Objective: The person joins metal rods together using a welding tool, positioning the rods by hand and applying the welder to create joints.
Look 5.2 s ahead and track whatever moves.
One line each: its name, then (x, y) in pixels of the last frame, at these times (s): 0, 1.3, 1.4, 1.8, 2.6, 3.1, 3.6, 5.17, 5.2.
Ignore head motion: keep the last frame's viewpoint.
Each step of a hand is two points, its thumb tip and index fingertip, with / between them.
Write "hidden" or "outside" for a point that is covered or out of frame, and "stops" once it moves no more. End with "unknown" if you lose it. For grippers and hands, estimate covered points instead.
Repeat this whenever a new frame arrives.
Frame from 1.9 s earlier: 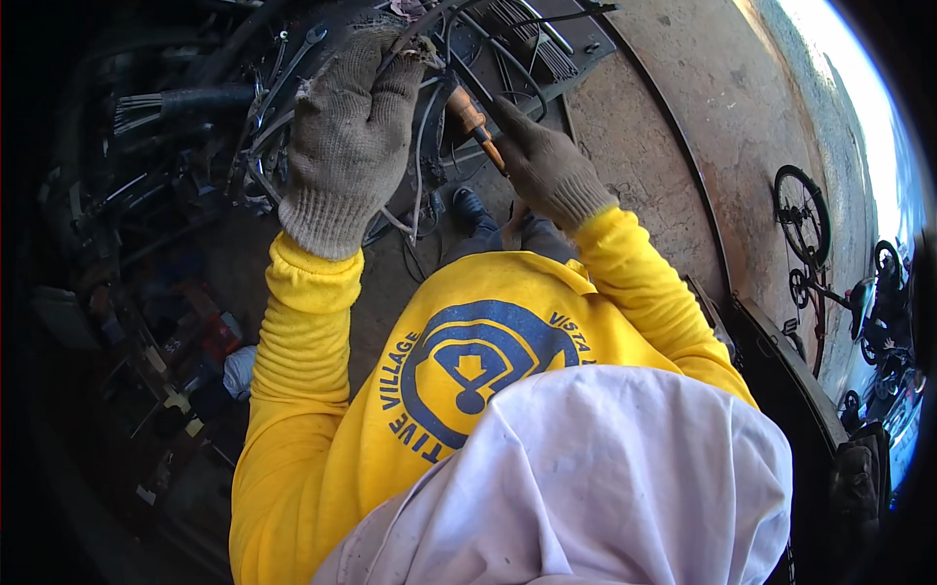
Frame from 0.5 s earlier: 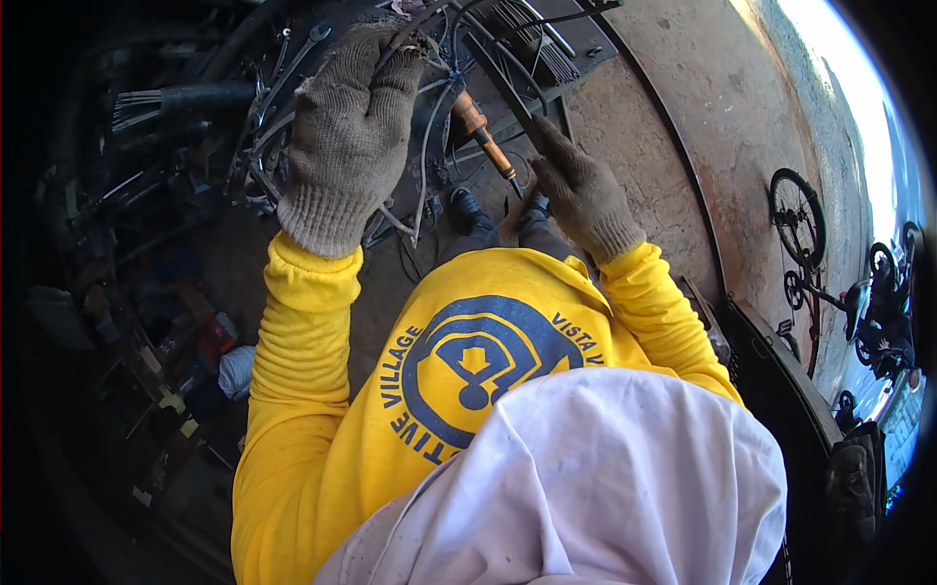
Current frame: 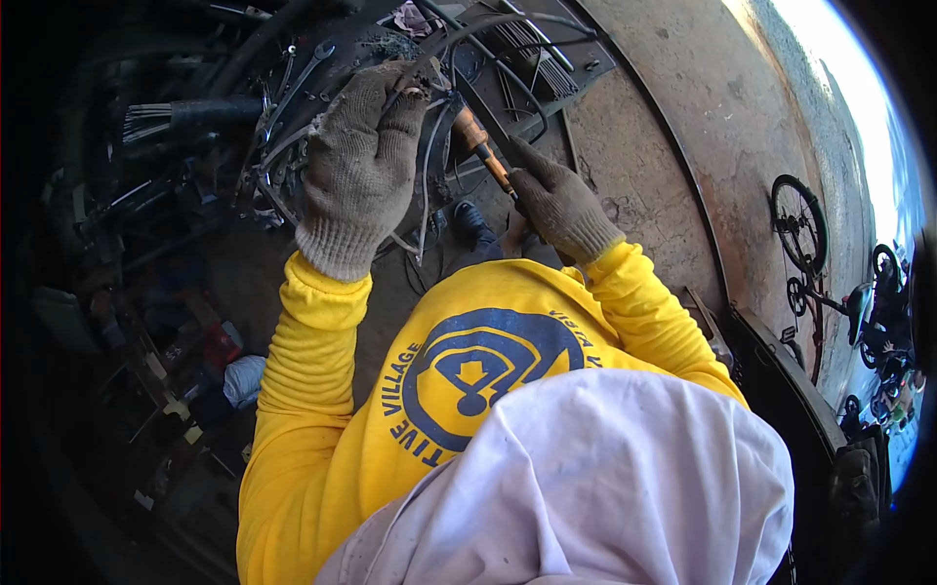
curved welded metal rod frame: (442, 99) (436, 105) (436, 106) (437, 100) (457, 93) (453, 86) (451, 78) stops
flat metal file: (486, 117) (476, 137) (479, 136) (478, 131) (477, 124) (510, 125) (456, 97) stops
left hand: (419, 94)/(418, 72) (407, 88)/(406, 68) (414, 82)/(406, 69) (393, 79)/(387, 74) (442, 79)/(436, 60) (442, 69)/(443, 46) (443, 79)/(436, 61) (442, 70)/(448, 47) (442, 70)/(446, 47)
right hand: (509, 165)/(509, 141) (524, 178)/(512, 164) (521, 162)/(508, 150) (524, 159)/(513, 149) (514, 143)/(503, 142) (564, 212)/(552, 168) (502, 142)/(482, 112) (490, 136)/(480, 100) (496, 143)/(484, 106)

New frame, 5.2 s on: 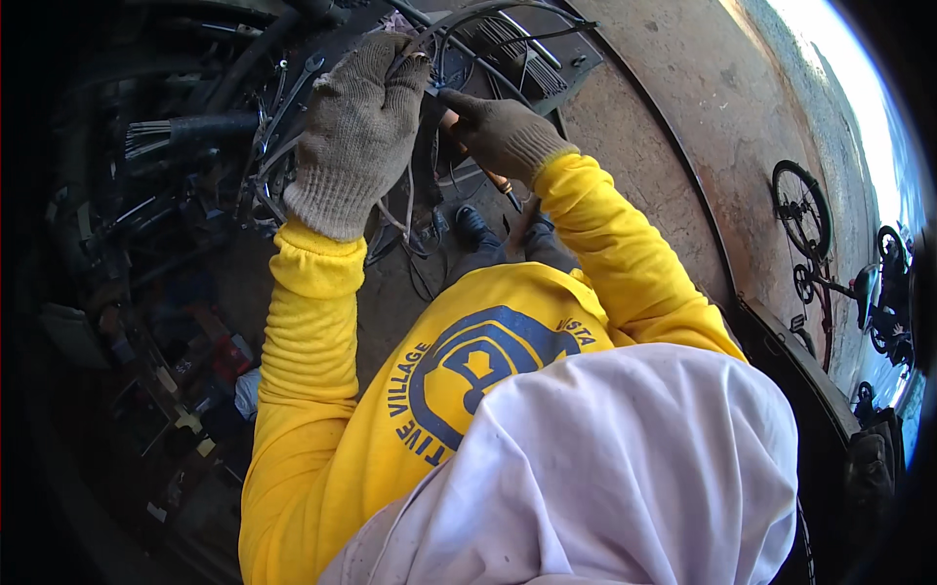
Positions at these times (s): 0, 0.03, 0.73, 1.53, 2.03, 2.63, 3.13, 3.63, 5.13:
curved welded metal rod frame: (435, 79) (434, 79) (437, 80) (424, 80) (430, 83) (427, 88) (430, 85) (425, 86) (361, 120)
flat metal file: (436, 94) (436, 95) (461, 105) (465, 117) (458, 108) (487, 127) (448, 100) (486, 138) (565, 70)
left hand: (419, 71)/(422, 49) (418, 71)/(420, 49) (425, 69)/(425, 48) (393, 74)/(396, 52) (413, 75)/(403, 61) (404, 70)/(398, 58) (426, 82)/(418, 68) (394, 85)/(392, 74) (304, 161)/(332, 139)
right hand: (476, 134)/(464, 100) (482, 140)/(469, 105) (491, 151)/(484, 123) (491, 171)/(494, 139) (477, 149)/(482, 125) (531, 178)/(525, 177) (470, 129)/(467, 132) (521, 185)/(517, 192) (587, 163)/(556, 173)

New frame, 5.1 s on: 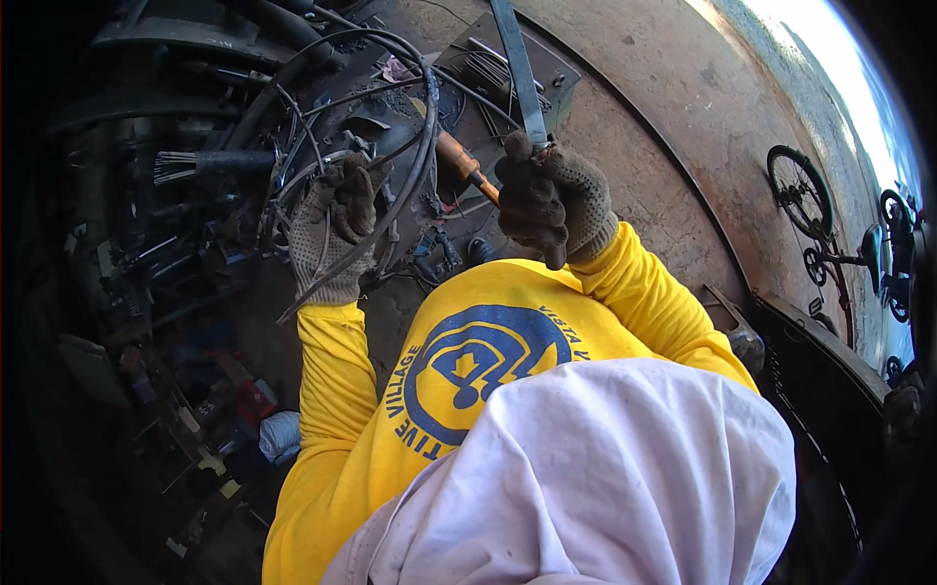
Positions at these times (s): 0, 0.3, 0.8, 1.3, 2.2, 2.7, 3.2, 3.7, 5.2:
curved welded metal rod frame: (366, 143) (316, 158) (255, 280) (259, 315) (251, 327) (254, 325) (256, 316) (256, 307) (264, 330)
flat metal file: (520, 73) (474, 72) (298, 136) hidden hidden hidden hidden hidden hidden
left hand: (319, 181)/(342, 160) (272, 213)/(289, 185) (238, 341)/(240, 316) (241, 364)/(239, 350) (228, 369)/(226, 352) (238, 371)/(238, 356) (238, 360)/(237, 344) (236, 354)/(238, 336) (253, 369)/(251, 357)
right hand: (554, 147)/(528, 160) (514, 150)/(486, 155) (348, 127)/(340, 115) (323, 140)/(313, 135) (299, 179)/(297, 167) (317, 164)/(319, 150) (314, 154)/(309, 147) (349, 137)/(341, 132) (272, 196)/(272, 175)

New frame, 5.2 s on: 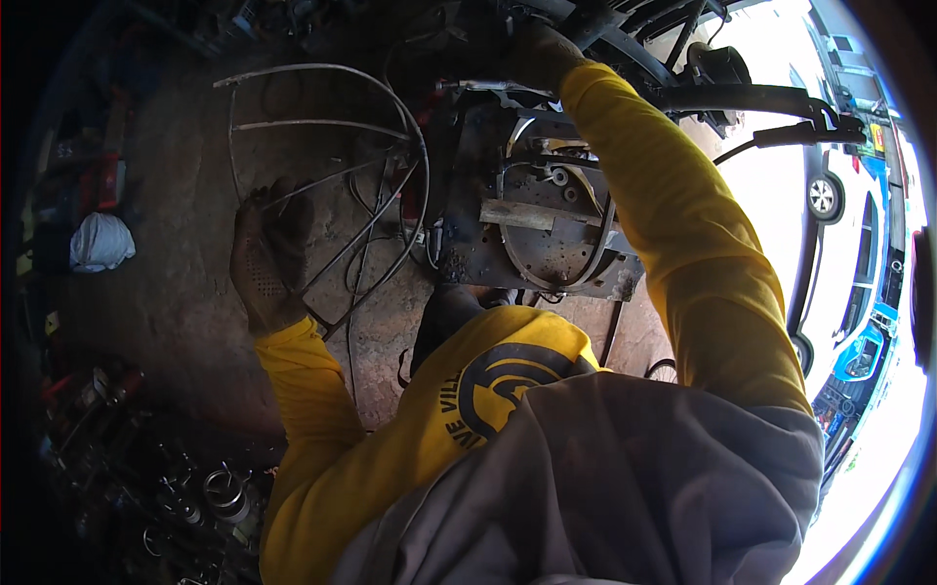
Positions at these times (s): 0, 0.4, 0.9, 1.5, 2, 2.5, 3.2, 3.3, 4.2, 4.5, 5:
curved welded metal rod frame: (334, 175) (334, 174) (490, 130) (694, 260) (693, 272) (695, 276) (705, 280) (699, 276) (700, 275) (697, 273) (691, 269)
metal chipping hammer: hidden (515, 19) (776, 293) (671, 309) (656, 281) (654, 289) (652, 292) (644, 275) (649, 271) (653, 280) (671, 276)
left hand: (251, 204)/(267, 186) (249, 204)/(263, 185) (320, 126)/(390, 102) (715, 222)/(708, 213) (718, 228)/(712, 218) (716, 237)/(709, 213) (726, 247)/(719, 226) (722, 242)/(714, 223) (723, 245)/(713, 222) (718, 242)/(708, 221) (706, 228)/(704, 215)
right hand: (491, 66)/(504, 50) (505, 30)/(510, 37) (779, 335)/(773, 289) (657, 326)/(654, 315) (650, 308)/(641, 295) (651, 307)/(640, 294) (647, 305)/(634, 296) (643, 302)/(629, 294) (646, 297)/(634, 290) (647, 302)/(636, 294) (660, 297)/(647, 288)

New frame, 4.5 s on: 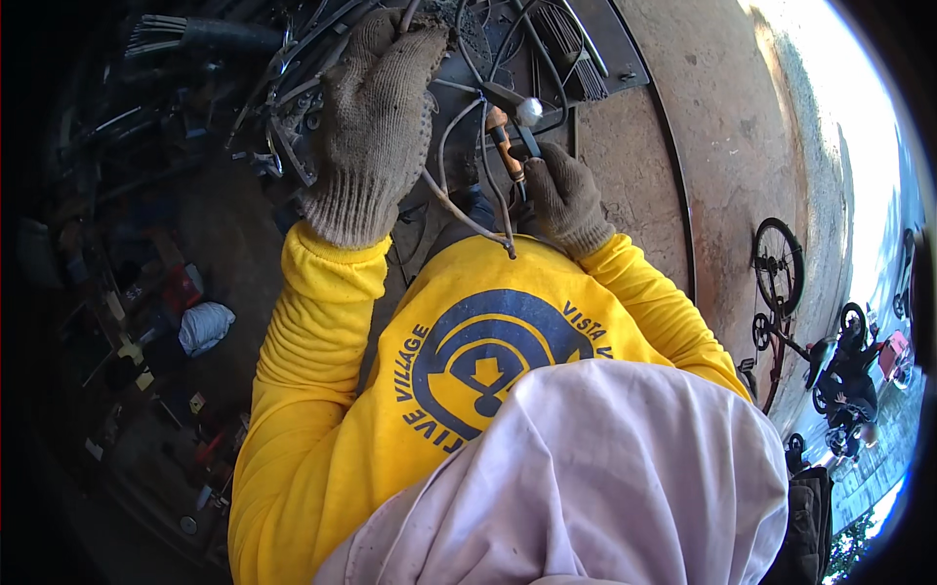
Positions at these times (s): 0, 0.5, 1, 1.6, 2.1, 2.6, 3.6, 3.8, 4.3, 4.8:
curved welded metal rod frame: (463, 94) (448, 97) (276, 133) (216, 189) (256, 163) (249, 116) (387, 113) (443, 89) (469, 80) (469, 76)
metal chipping hammer: (526, 129) (564, 106) (508, 17) hidden hidden hidden hidden hidden hidden hidden
welding electrode holder with cable: hidden hidden hidden hidden hidden hidden hidden (681, 79) (564, 129) (549, 128)
left hand: (405, 42)/(407, 28) (354, 57)/(371, 37) (128, 205)/(139, 187) (107, 278)/(114, 251) (109, 225)/(125, 195) (141, 218)/(138, 183) (258, 99)/(267, 71) (323, 62)/(346, 39) (350, 47)/(370, 23) (330, 61)/(378, 18)
right hand: (523, 163)/(522, 158) (553, 144)/(545, 141) (516, 60)/(524, 59) (342, 32)/(338, 31) outside unknown

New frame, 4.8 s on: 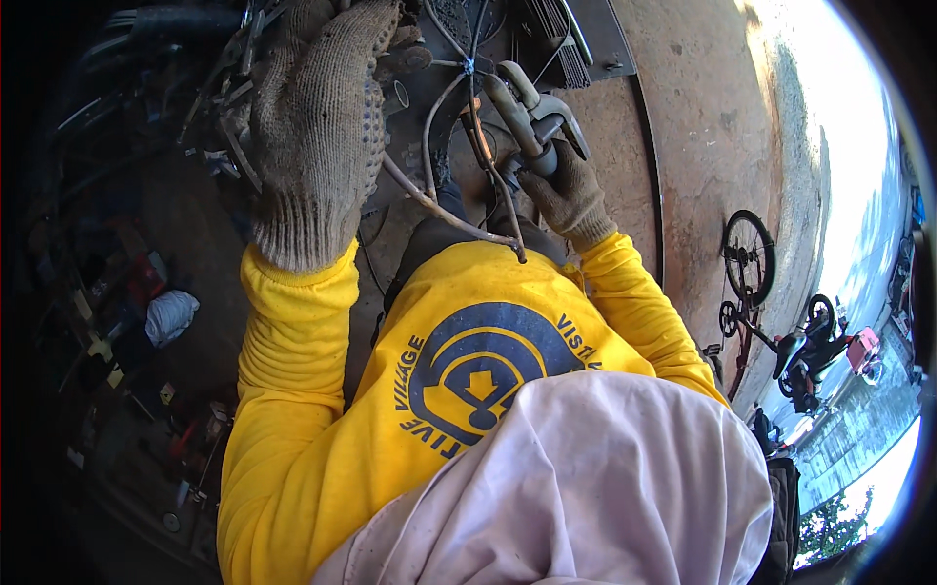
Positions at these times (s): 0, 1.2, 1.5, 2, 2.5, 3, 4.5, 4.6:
welding electrode holder with cable: (527, 120) (517, 119) (515, 117) (516, 117) (527, 113) (519, 113) (537, 104) (536, 104)
left hand: (278, 58)/outside (334, 43)/(352, 1) (327, 35)/(339, 0) (329, 26)/outside (299, 33)/outside (323, 26)/(340, 2) (360, 3)/outside (348, 11)/outside

